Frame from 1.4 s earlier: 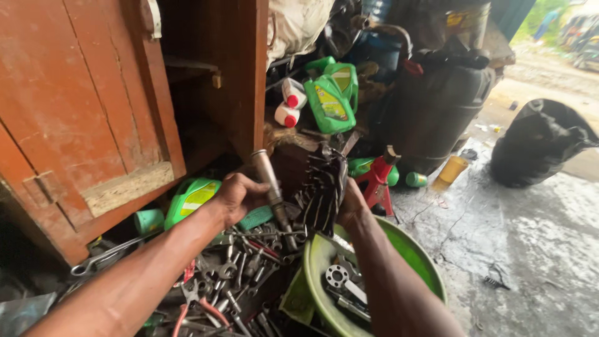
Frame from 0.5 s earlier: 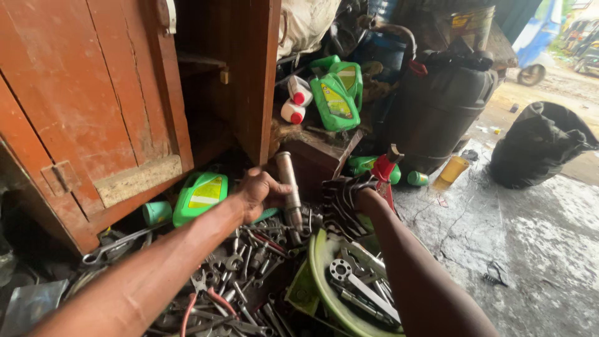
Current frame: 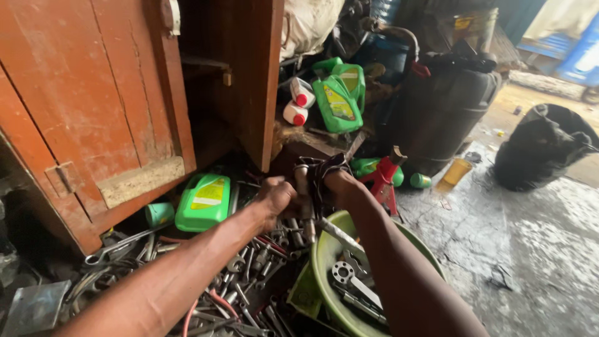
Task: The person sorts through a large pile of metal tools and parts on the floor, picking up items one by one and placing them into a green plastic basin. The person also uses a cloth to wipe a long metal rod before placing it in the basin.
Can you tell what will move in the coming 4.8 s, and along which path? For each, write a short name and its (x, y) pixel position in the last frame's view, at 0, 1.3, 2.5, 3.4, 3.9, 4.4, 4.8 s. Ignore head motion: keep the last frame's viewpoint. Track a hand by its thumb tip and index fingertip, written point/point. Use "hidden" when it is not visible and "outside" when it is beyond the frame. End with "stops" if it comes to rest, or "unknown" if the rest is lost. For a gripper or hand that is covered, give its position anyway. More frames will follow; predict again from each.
cylindrical metal rod: (305, 200) (309, 202) (313, 220) (304, 219) (292, 199) (282, 181) (307, 213)
dark striped cloth: (328, 176) (313, 167) (312, 173) (309, 170) (299, 181) (318, 174) (307, 170)
left hand: (296, 196)/(298, 187) (297, 168)/(327, 193) (331, 209)/(336, 218) (327, 211)/(319, 220) (310, 215)/(309, 218) (304, 208)/(305, 202) (297, 234)/(280, 229)
right hand: (312, 177)/(310, 178) (309, 160)/(300, 170) (311, 162)/(303, 165) (329, 145)/(305, 150) (296, 160)/(297, 168) (314, 178)/(306, 176) (302, 183)/(301, 177)

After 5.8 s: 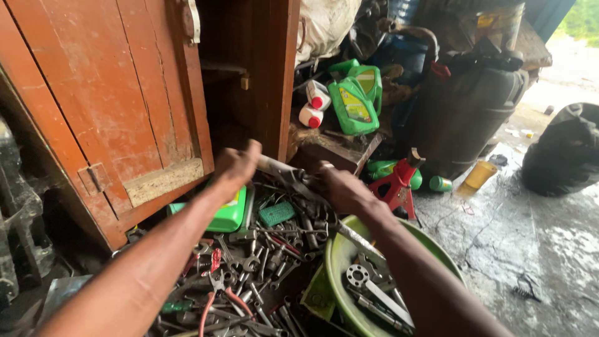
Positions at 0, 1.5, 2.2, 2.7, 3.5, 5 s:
cylindrical metal rod: (279, 170) (280, 172) (267, 168) (265, 163) (280, 165) (270, 165)
dark striped cloth: (307, 189) (304, 190) (285, 179) (279, 177) (292, 193) (297, 180)
left hand: (254, 141)/(253, 163) (256, 149)/(265, 165) (253, 140)/(251, 151) (263, 136)/(253, 147) (290, 138)/(283, 145) (262, 135)/(256, 145)
right hand: (324, 174)/(326, 184) (302, 171)/(307, 159) (287, 184)/(289, 171) (286, 167)/(285, 170) (300, 179)/(294, 178) (300, 181)/(292, 166)

